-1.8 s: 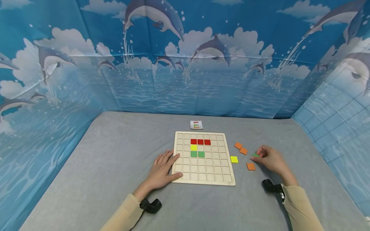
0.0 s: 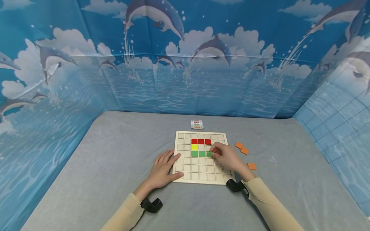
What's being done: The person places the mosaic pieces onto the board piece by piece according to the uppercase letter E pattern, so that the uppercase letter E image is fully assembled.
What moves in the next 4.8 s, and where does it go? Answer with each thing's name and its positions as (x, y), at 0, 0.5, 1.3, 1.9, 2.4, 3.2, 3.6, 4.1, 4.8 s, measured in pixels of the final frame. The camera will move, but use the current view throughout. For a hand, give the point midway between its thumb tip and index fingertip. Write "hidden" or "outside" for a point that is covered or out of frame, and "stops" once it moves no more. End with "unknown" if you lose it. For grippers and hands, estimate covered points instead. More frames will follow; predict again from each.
yellow square tile: (235, 159) (235, 159) (235, 159) (235, 159) (235, 158) (235, 158) (235, 158) (235, 158) (210, 159)
right hand: (216, 154) (216, 153) (218, 157) (238, 151) (238, 157) (239, 160) (238, 159) (239, 159) (215, 160)

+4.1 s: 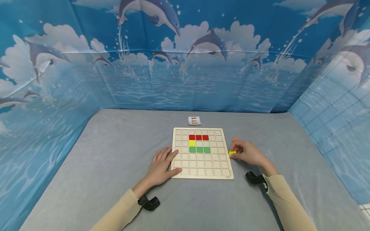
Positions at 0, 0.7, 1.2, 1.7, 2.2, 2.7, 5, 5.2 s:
yellow square tile: (232, 153) (207, 155) (193, 156) stops
right hand: (236, 154) (212, 156) (200, 156) (199, 156) (200, 158) (205, 166) (252, 163) (250, 164)

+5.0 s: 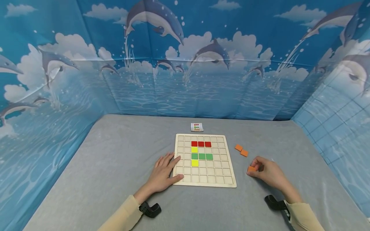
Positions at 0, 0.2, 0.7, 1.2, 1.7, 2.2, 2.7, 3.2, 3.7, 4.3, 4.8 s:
orange square tile: (251, 169) (251, 169) (227, 167) (200, 169) (195, 170) stops
right hand: (255, 170) (252, 171) (230, 169) (206, 169) (201, 170) (201, 171) (201, 174) (209, 165) (245, 146) (252, 155) (250, 155)

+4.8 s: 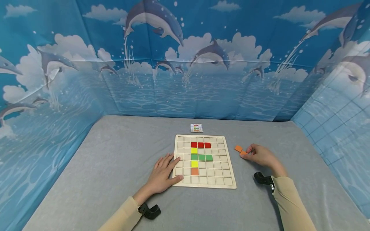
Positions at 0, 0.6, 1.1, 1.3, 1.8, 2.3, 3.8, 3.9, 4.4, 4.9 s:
orange square tile: (244, 155) (245, 154) (239, 149) (227, 154) (207, 169) (203, 172) stops
right hand: (250, 156) (253, 156) (244, 153) (233, 155) (214, 168) (210, 171) (239, 145) (241, 145) (243, 150) (244, 153)

